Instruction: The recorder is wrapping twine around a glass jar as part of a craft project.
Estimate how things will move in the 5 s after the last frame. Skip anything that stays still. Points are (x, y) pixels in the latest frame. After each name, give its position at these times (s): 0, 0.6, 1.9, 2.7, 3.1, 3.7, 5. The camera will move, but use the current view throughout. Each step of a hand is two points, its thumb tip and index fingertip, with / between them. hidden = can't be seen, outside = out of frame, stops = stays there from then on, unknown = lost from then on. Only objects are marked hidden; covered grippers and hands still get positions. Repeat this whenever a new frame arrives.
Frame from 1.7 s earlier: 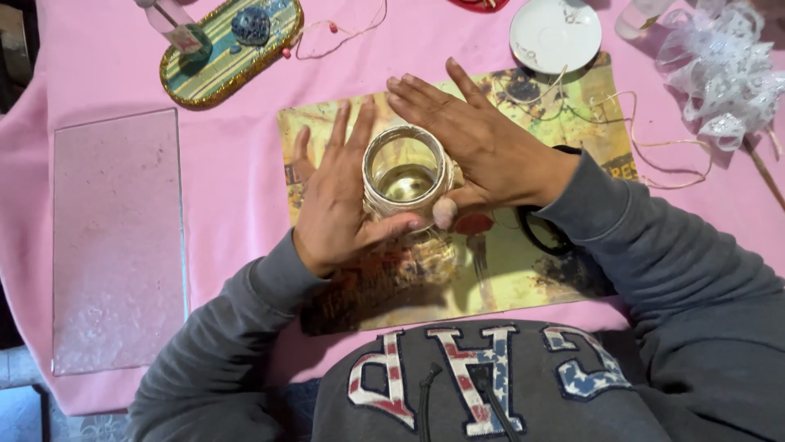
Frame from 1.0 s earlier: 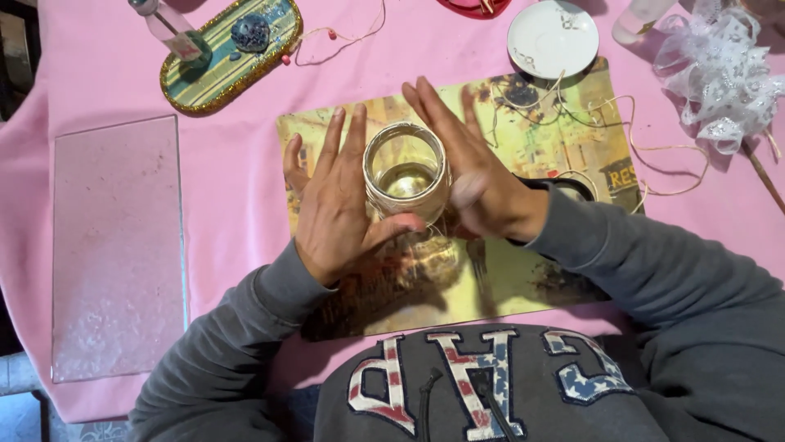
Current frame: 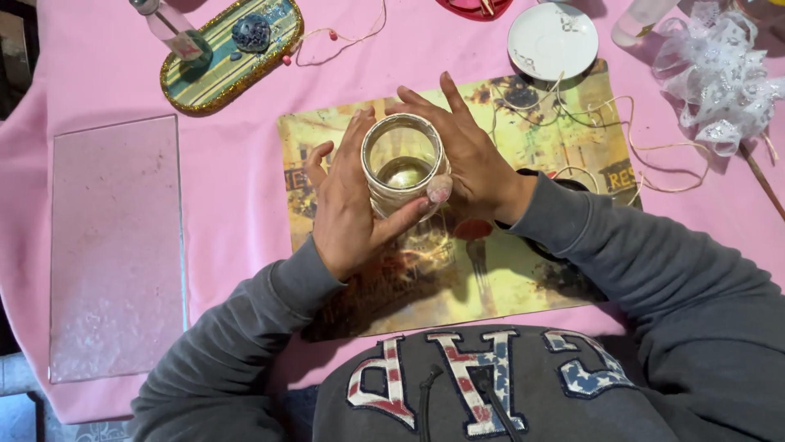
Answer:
glass jar wrapped with twine: (405, 165) (404, 167) (414, 165) (411, 159) (410, 168) (413, 178) (412, 181)
left hand: (430, 200)/(374, 123) (433, 224)/(345, 136) (398, 231)/(382, 199) (408, 199)/(382, 111) (422, 219)/(388, 126) (421, 245)/(390, 133) (421, 217)/(401, 123)
right hand: (434, 198)/(395, 107) (456, 183)/(407, 94) (486, 191)/(468, 146) (449, 218)/(402, 95) (427, 200)/(405, 107) (456, 208)/(409, 122) (430, 215)/(403, 128)

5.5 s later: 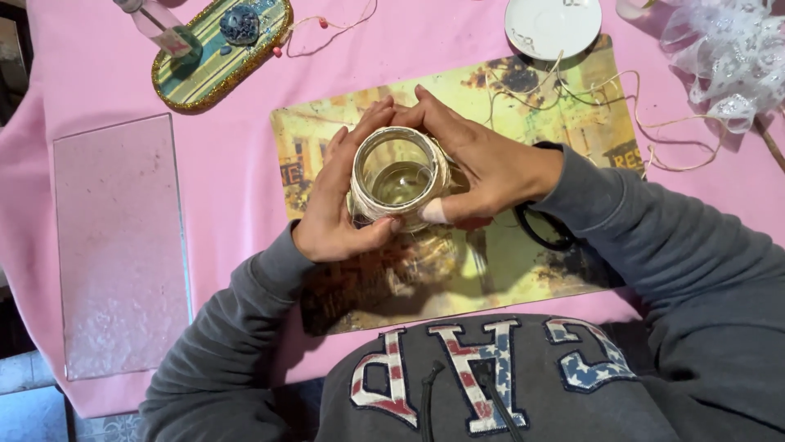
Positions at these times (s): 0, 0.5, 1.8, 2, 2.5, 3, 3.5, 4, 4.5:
glass jar wrapped with twine: (399, 178) (395, 177) (391, 177) (392, 179) (395, 178) (395, 177) (396, 179) (397, 184) (385, 191)
left hand: (397, 221)/(388, 116) (396, 217)/(380, 118) (381, 214)/(377, 130) (383, 215)/(380, 128) (393, 221)/(386, 130) (397, 223)/(385, 125) (404, 234)/(380, 131) (401, 264)/(380, 130) (394, 266)/(370, 124)
right hand: (423, 212)/(390, 133) (417, 215)/(392, 140) (413, 212)/(384, 122) (415, 222)/(385, 126) (413, 216)/(386, 128) (419, 222)/(383, 124) (430, 241)/(390, 120) (430, 244)/(389, 130) (419, 223)/(395, 139)

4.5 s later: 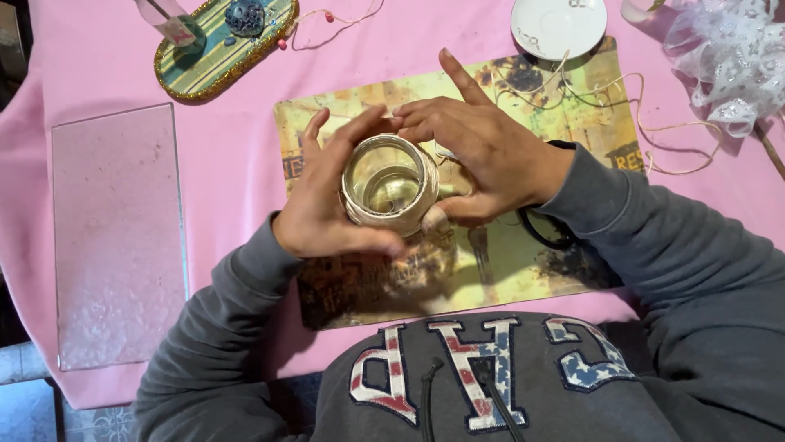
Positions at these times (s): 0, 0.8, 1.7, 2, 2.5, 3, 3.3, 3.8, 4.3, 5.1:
glass jar wrapped with twine: (390, 184) (385, 177) (373, 169) (378, 168) (370, 162) (370, 162) (374, 170) (383, 164) (390, 160) (406, 145)
left hand: (398, 261)/(376, 116) (416, 250)/(352, 104) (365, 214)/(325, 80) (410, 228)/(355, 93) (385, 204)/(343, 91) (377, 202)/(345, 89) (379, 250)/(339, 78) (389, 207)/(355, 95) (384, 197)/(355, 83) (400, 196)/(345, 110)
right hand: (425, 217)/(400, 132) (423, 198)/(428, 151) (417, 185)/(422, 142) (414, 196)/(425, 156) (422, 176)/(426, 164) (420, 179)/(424, 152) (419, 183)/(396, 126) (416, 197)/(383, 115) (427, 193)/(382, 92) (438, 179)/(399, 96)

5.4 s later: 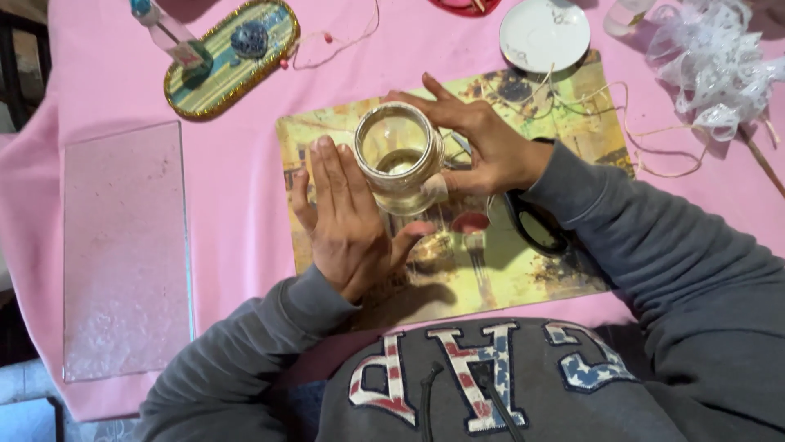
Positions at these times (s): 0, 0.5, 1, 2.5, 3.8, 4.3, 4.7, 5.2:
glass jar wrapped with twine: (399, 152) (396, 145) (396, 141) (387, 145) (375, 149) stops
left hand: (435, 231)/(343, 150) (390, 205)/(354, 158) (381, 217)/(371, 172) (384, 207)/(353, 102) (375, 186)/(345, 102) (379, 192)/(349, 107) (384, 217)/(356, 107) (393, 193)/(351, 104)
right hand: (428, 184)/(393, 109) (417, 178)/(399, 89) (415, 176)/(402, 89) (393, 198)/(411, 95) (440, 214)/(412, 191) (452, 234)/(396, 187) (450, 232)/(399, 196) (450, 229)/(399, 183)

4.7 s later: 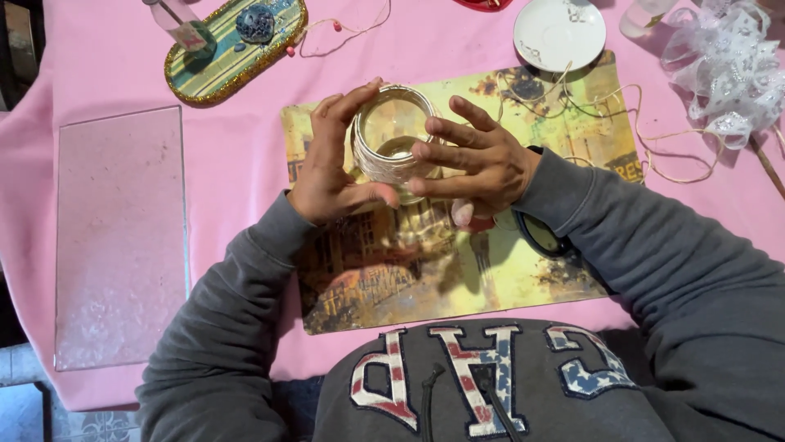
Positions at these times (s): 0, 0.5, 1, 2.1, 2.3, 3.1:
glass jar wrapped with twine: (397, 139) (395, 136) (396, 138) (421, 152) stops
left hand: (394, 207)/(369, 92) (403, 183)/(364, 89) (405, 189)/(364, 87) (281, 102)/(309, 31) (295, 84)/(324, 25) (401, 177)/(401, 174)
right hand: (461, 225)/(410, 186) (461, 222)/(410, 173) (467, 225)/(431, 143) (545, 52)/outside (503, 61)/(445, 12) (425, 64)/(343, 73)

